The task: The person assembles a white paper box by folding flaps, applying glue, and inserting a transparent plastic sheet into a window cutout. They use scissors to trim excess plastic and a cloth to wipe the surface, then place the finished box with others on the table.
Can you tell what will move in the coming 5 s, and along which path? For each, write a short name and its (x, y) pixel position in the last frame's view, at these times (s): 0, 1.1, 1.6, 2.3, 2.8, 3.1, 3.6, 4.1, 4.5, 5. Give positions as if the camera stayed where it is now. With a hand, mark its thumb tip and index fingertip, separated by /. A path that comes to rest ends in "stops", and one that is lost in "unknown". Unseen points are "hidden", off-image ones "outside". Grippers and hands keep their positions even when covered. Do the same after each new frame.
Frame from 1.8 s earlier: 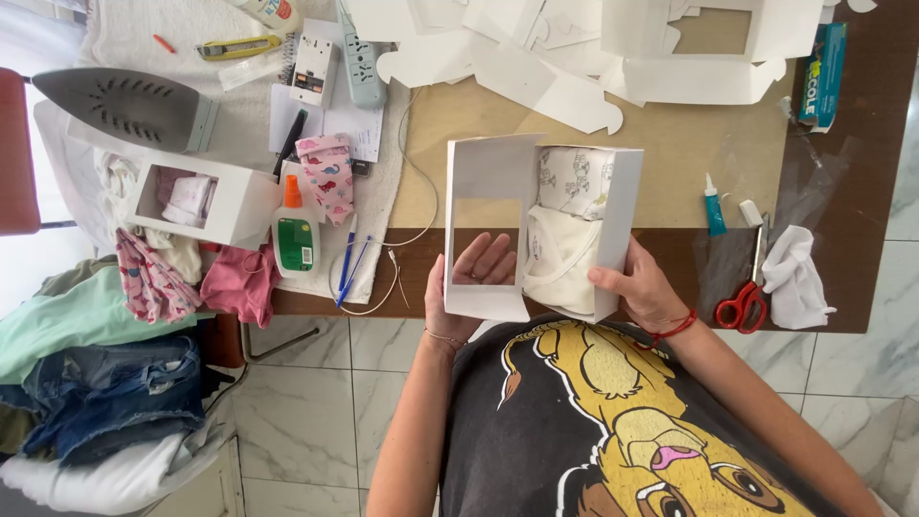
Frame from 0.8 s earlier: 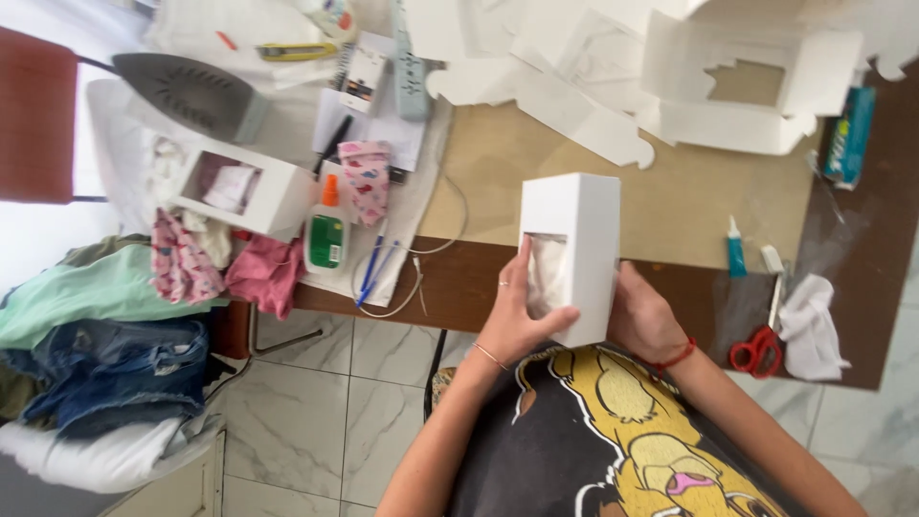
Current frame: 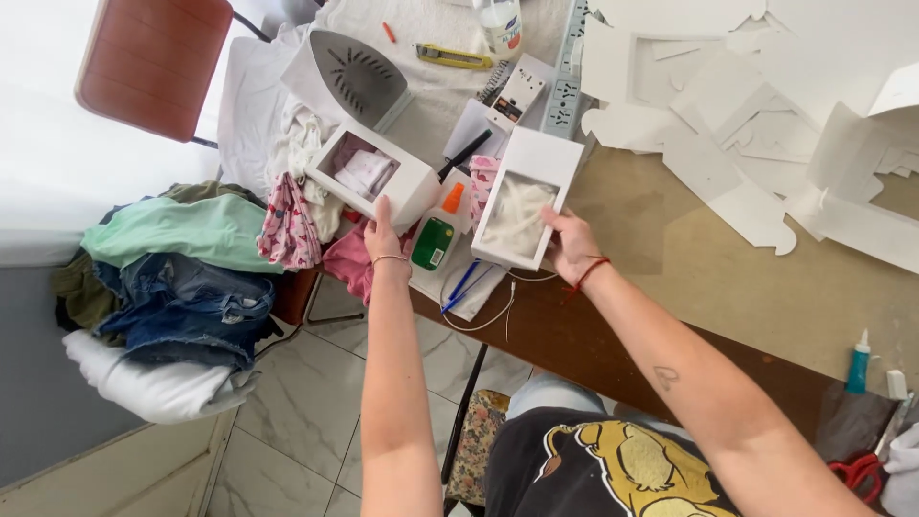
white paper box with window lid: (373, 175) (708, 355) (729, 380) (783, 379) (775, 347) (779, 335) (792, 321) (777, 318) (787, 329) (727, 312)
bundle of folded lilac baby clothes: (360, 168) (686, 348) (705, 374) (752, 396) (729, 363) (724, 316) (759, 341) (724, 329) (715, 336) (762, 350)
left hand: (383, 195)/(374, 215) (695, 414)/(649, 369) (637, 381)/(630, 375) (682, 355)/(653, 314) (689, 327)/(648, 302) (787, 272)/(757, 239) (771, 313)/(793, 231) (742, 304)/(715, 250) (740, 326)/(723, 269) (673, 291)/(667, 264)
right hand: (544, 212)/(546, 204) (749, 396)/(747, 357) (794, 397)/(778, 387) (823, 406)/(870, 337) (898, 350)/(886, 338) (770, 405)/(746, 414) (787, 338)/(819, 313) (732, 320)/(764, 316) (715, 303)/(750, 274) (779, 350)/(792, 312)

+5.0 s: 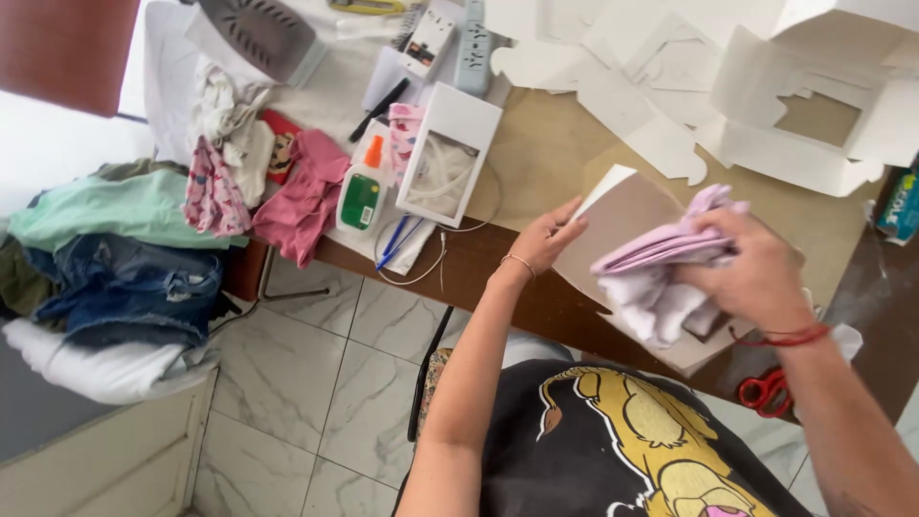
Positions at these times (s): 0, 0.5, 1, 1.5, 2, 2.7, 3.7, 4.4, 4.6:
white paper box with window lid: (632, 237) (572, 253) (543, 261) (591, 259) (606, 269) (616, 287) (580, 287) (571, 284) (567, 287)
bundle of folded lilac baby clothes: (663, 270) (307, 106) (329, 117) stops
left hand: (584, 222)/(583, 198) (523, 248)/(518, 236) (554, 284)/(526, 232) (575, 319)/(592, 261) (577, 332)/(596, 318) (548, 314)/(538, 287) (639, 304)/(640, 300) (642, 307)/(622, 308) (643, 310)/(622, 306)
right hand: (673, 265)/(687, 229) (308, 100)/(324, 73) (396, 125)/(380, 114) (554, 105)/(558, 93) (649, 200)/(653, 186) (641, 340)/(652, 328) (658, 323)/(669, 307) (673, 320)/(673, 325) (673, 320)/(675, 328)

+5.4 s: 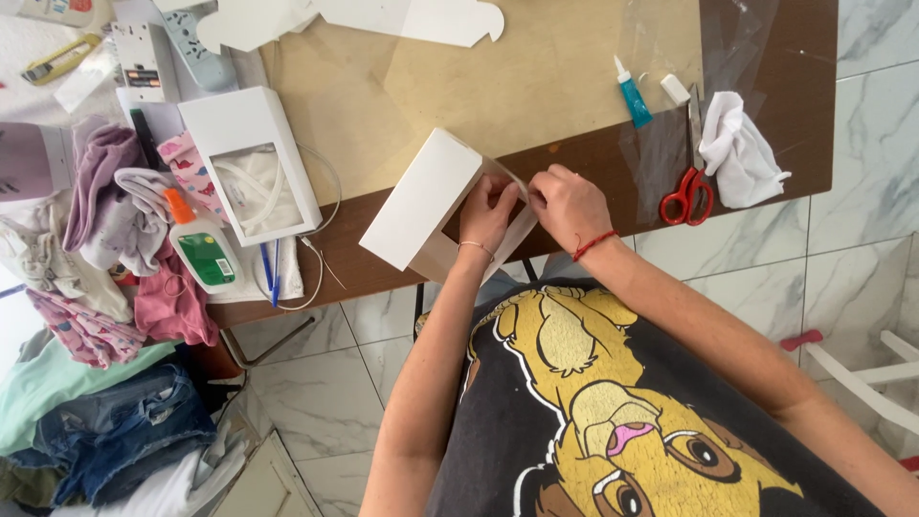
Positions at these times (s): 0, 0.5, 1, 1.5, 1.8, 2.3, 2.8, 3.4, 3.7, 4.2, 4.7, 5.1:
white paper box with window lid: (439, 208) (436, 204) (436, 207) (445, 218) (445, 223) (448, 227) (460, 185) (446, 176) (437, 164) (436, 152) (450, 149) (463, 169)
left hand: (517, 183)/(511, 184) (531, 172)/(523, 184) (520, 178)/(515, 190) (515, 175)/(507, 189) (520, 176)/(515, 188) (509, 170)/(505, 180) (476, 253)/(531, 225) (477, 242)/(479, 242) (492, 225)/(491, 217) (499, 216)/(502, 221) (491, 213)/(499, 214) (494, 222)/(504, 217)
right hand: (535, 197)/(537, 196) (534, 194)/(534, 188) (534, 192)/(536, 193) (534, 184)/(543, 185) (531, 181)/(541, 184) (543, 181)/(544, 178) (564, 161)/(571, 141) (483, 273)/(501, 251) (504, 247)/(507, 219) (505, 231)/(512, 235) (512, 215)/(512, 221) (518, 224)/(518, 222)

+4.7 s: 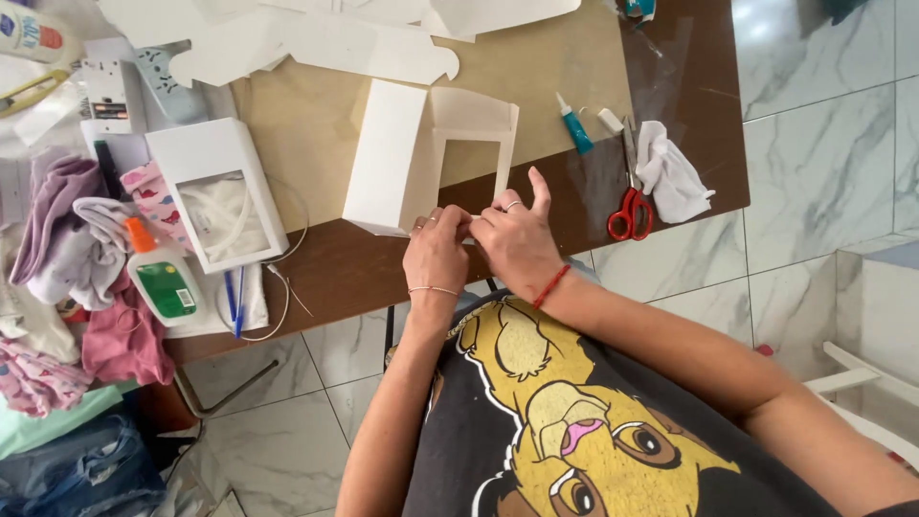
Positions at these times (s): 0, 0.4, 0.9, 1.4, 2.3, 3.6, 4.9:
white paper box with window lid: (416, 164) (421, 185) (420, 180) (417, 178) (426, 168) stops
transparent plastic sheet: hidden hidden hidden hidden hidden (443, 252) (526, 214)
left hand: (458, 227)/(465, 228) (461, 236)/(470, 231) (469, 226)/(463, 231) (434, 250)/(441, 231) (341, 185)/(278, 197) (362, 268)/(368, 258) (468, 258)/(407, 200)
right hand: (476, 226)/(477, 231) (482, 235)/(482, 234) (495, 228)/(492, 233) (507, 278)/(503, 271) (488, 271)/(478, 264) (508, 220)/(501, 206) (557, 179)/(539, 162)

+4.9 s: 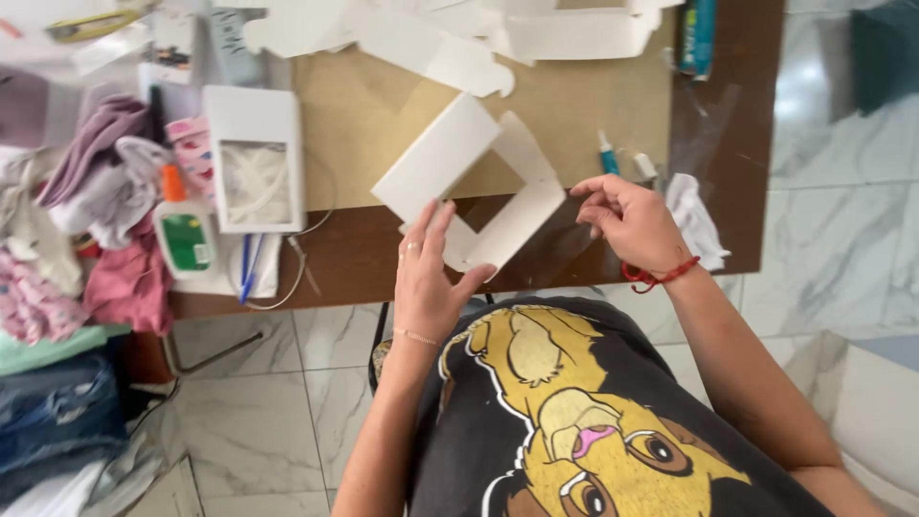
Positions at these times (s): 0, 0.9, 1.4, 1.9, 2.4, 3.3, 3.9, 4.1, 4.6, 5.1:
red-handled scissors: hidden (681, 256) (746, 238) (770, 267) (751, 253) (748, 262) (714, 283) (669, 290) (652, 284) (654, 281)
transparent plastic sheet: (553, 237) (661, 210) (680, 243) (685, 245) (683, 246) (680, 239) (689, 218) stops
left hand: (494, 268)/(448, 201) (607, 199)/(593, 192) (646, 248)/(636, 233) (633, 249)/(630, 237) (651, 258)/(649, 246) (639, 246)/(629, 232) (613, 207)/(600, 195) (612, 199)/(595, 187) (621, 207)/(602, 194) (621, 204)/(607, 192)
right hand: (589, 210)/(576, 191) (665, 284)/(672, 273) (689, 264)/(724, 250) (719, 286)/(743, 275) (699, 280)/(726, 266) (687, 288)/(716, 269) (705, 321)/(683, 291) (681, 343)/(641, 299) (636, 327)/(632, 291) (630, 319)/(637, 297)

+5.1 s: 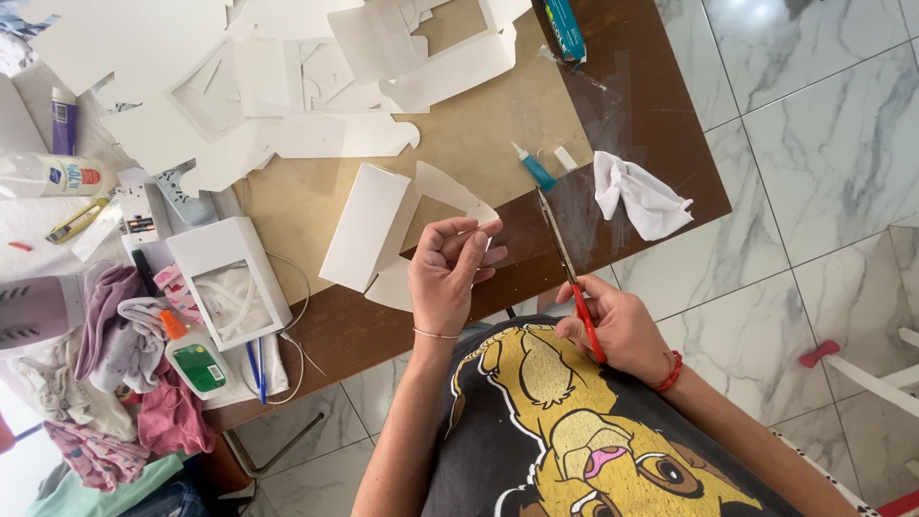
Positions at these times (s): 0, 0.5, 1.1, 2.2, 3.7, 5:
red-handled scissors: (572, 280) (584, 267) (600, 259) (574, 228) (576, 246) (581, 238)
transparent plastic sheet: (546, 220) (553, 233) (564, 240) (496, 238) hidden hidden
left hand: (481, 236)/(472, 227) (517, 245)/(508, 235) (537, 267)/(532, 255) (478, 255)/(476, 244) (406, 256)/(388, 244) (425, 254)/(413, 234)
right hand: (549, 328)/(558, 301) (559, 301)/(566, 290) (569, 290)/(575, 282) (555, 254)/(566, 248) (558, 270)/(568, 265) (577, 272)/(588, 249)

